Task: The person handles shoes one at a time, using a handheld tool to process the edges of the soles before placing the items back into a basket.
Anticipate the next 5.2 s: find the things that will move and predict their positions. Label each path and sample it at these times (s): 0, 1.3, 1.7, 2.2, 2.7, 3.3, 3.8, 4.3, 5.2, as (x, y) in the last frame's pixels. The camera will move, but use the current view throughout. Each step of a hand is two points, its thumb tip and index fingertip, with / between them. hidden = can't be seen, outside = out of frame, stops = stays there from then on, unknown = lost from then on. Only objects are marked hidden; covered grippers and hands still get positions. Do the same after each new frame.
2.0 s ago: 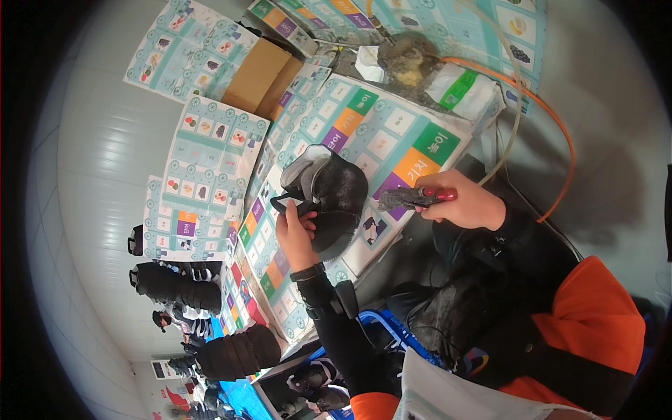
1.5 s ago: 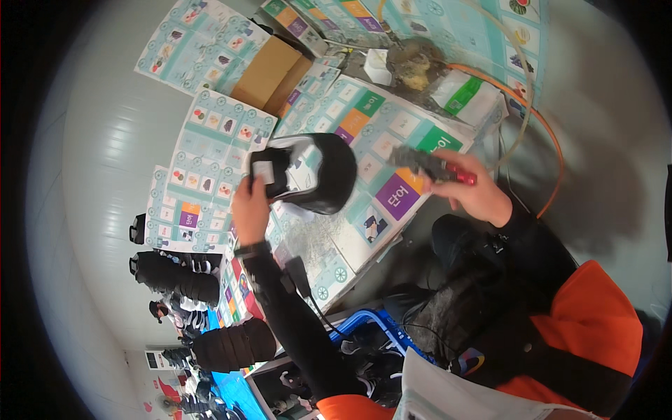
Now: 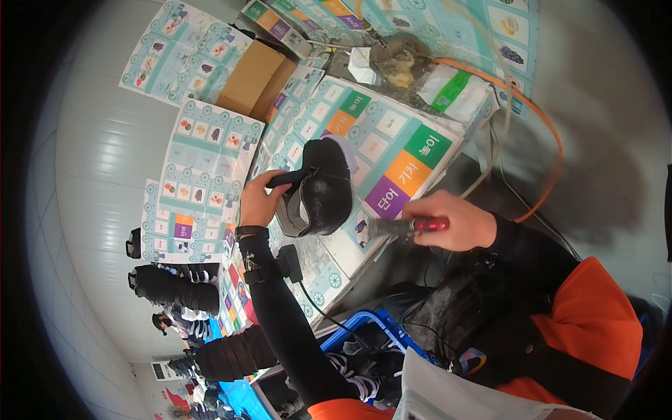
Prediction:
black and grey shoe upper bunch: (318, 189) (382, 386) (410, 378) stops
red-capped spray gun: (404, 226) (382, 127) stops
black and grey shoe upper bunch: (208, 362) (208, 362) (208, 362) (208, 362) (208, 362) (213, 366) (214, 357) (211, 354) (173, 382)
left hand: (285, 186)/(281, 173) (346, 401)/(347, 402) outside (218, 360)/(197, 366) (212, 358)/(205, 363) (214, 365)/(205, 371) (211, 352)/(201, 354) (211, 349)/(203, 351) (168, 388)/(161, 393)
right hand: (417, 236)/(412, 222) (376, 182)/(359, 172) (379, 187)/(368, 185) (373, 203)/(368, 205) (372, 205)/(369, 207) (326, 264)/(313, 266) (253, 346)/(251, 343) (239, 343)/(242, 341) (238, 346)/(245, 344)

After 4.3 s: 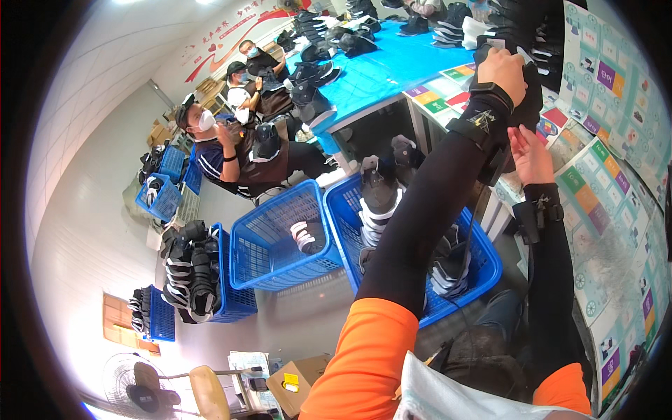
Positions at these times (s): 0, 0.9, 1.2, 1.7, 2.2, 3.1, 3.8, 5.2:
black and grey shoe upper bunch: (514, 79) (507, 10) (487, 111) hidden hidden (483, 330) (488, 328) (494, 339)
left hand: (524, 85)/(518, 67) outside (469, 130)/(457, 64) (509, 300)/(522, 282) (523, 309)/(541, 290) (477, 313)/(488, 295) (481, 308)/(490, 290) (499, 311)/(498, 304)
right hand: (523, 125)/(520, 127) (518, 122)/(516, 131) (574, 180)/(577, 179) (550, 280)/(559, 262) (543, 301)/(554, 286) (575, 415)/(635, 335) (554, 401)/(540, 375) (536, 319)/(537, 317)

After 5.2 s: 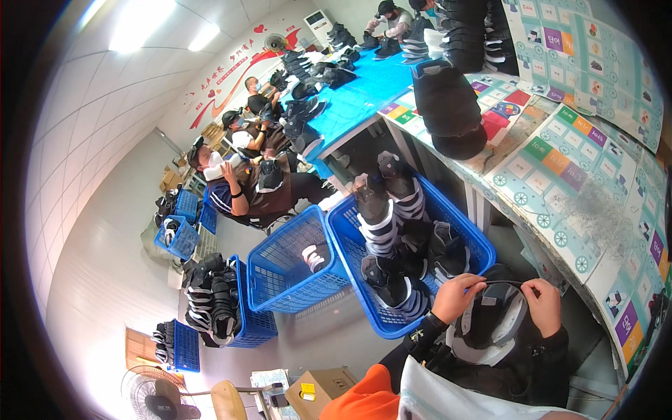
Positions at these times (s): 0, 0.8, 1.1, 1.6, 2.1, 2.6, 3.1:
black and grey shoe upper bunch: (490, 318) (493, 319) (495, 319) (533, 286) (615, 226) (617, 207) (618, 210)
left hand: (483, 285)/(482, 279) (478, 281)/(474, 285) (482, 284)/(478, 286) (510, 238)/(517, 222) (587, 192)/(593, 191) (615, 160)/(609, 164) (622, 176)/(608, 164)
right hand: (525, 288)/(527, 286) (528, 289)/(529, 296) (525, 293)/(526, 288) (578, 280)/(592, 249) (627, 280)/(612, 284) (651, 304)/(655, 303) (645, 319)/(641, 316)

